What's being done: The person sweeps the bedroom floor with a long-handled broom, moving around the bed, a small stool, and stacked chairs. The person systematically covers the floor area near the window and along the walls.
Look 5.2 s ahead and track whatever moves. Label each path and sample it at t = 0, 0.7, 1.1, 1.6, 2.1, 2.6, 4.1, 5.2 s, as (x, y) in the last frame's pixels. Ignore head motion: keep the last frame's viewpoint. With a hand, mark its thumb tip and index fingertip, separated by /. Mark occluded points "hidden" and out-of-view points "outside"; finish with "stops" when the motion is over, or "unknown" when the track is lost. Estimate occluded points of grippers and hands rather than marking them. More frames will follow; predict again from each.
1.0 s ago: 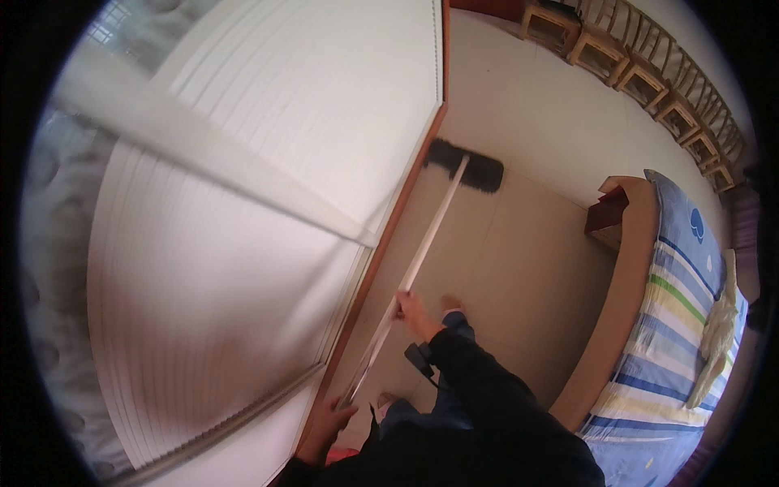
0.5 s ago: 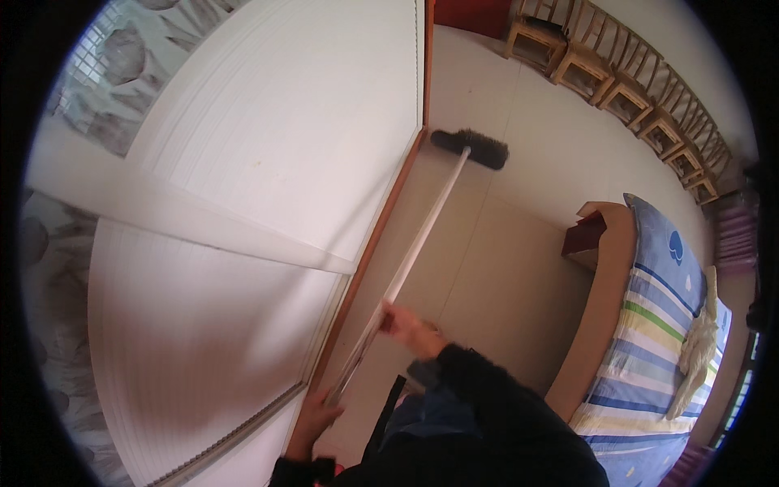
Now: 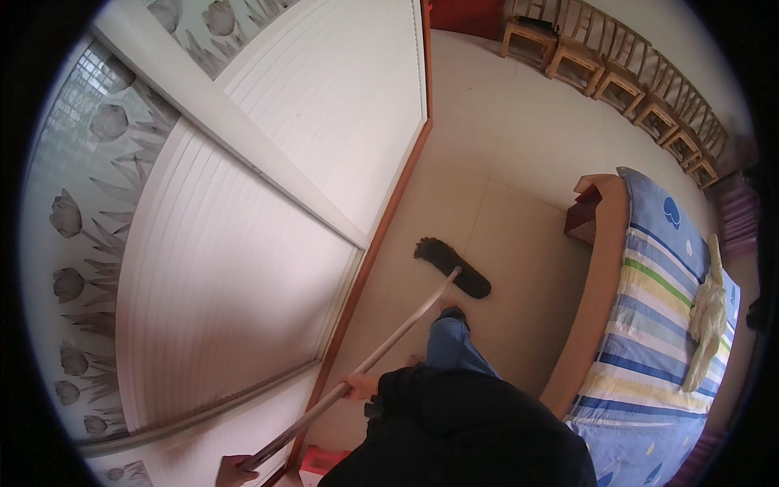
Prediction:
long-handled broom with black bristles: (392, 340) (497, 193) (488, 264) (529, 282) (538, 159) (542, 201) (524, 129) (552, 88)
left hand: (252, 473)/(244, 455) (475, 332)/(465, 322) (414, 464)/(390, 449) (488, 442)/(474, 436) (576, 260)/(559, 259) (587, 355)/(570, 353) (631, 211)/(616, 217) (656, 127)/(647, 133)
right hand: (336, 381)/(336, 383) (479, 226)/(477, 227) (443, 329)/(444, 331) (505, 337)/(501, 328) (517, 200)/(520, 201) (529, 261)/(532, 261) (541, 174)/(540, 179) (575, 122)/(576, 125)

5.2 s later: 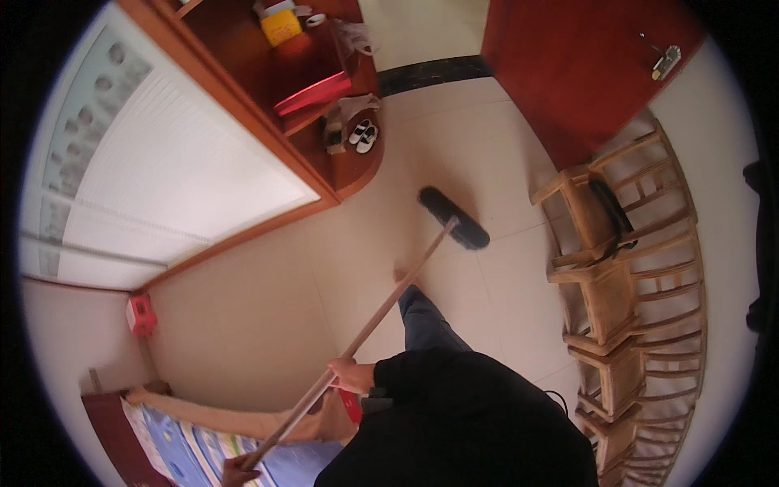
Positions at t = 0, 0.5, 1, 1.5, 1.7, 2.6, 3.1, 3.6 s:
long-handled broom with black bristles: (379, 315) (414, 379) (492, 240) (492, 383) (497, 453) (528, 227) (520, 168) (490, 358)
left hand: (257, 472)/(252, 456) outside (495, 397)/(478, 384) outside outside (565, 370)/(557, 376) (566, 327)/(555, 331) outside
right hand: (326, 366)/(328, 367) (382, 424)/(382, 422) (483, 271)/(483, 272) (486, 447)/(488, 442) outside (519, 272)/(525, 274) (508, 204)/(508, 207) (483, 337)/(476, 337)

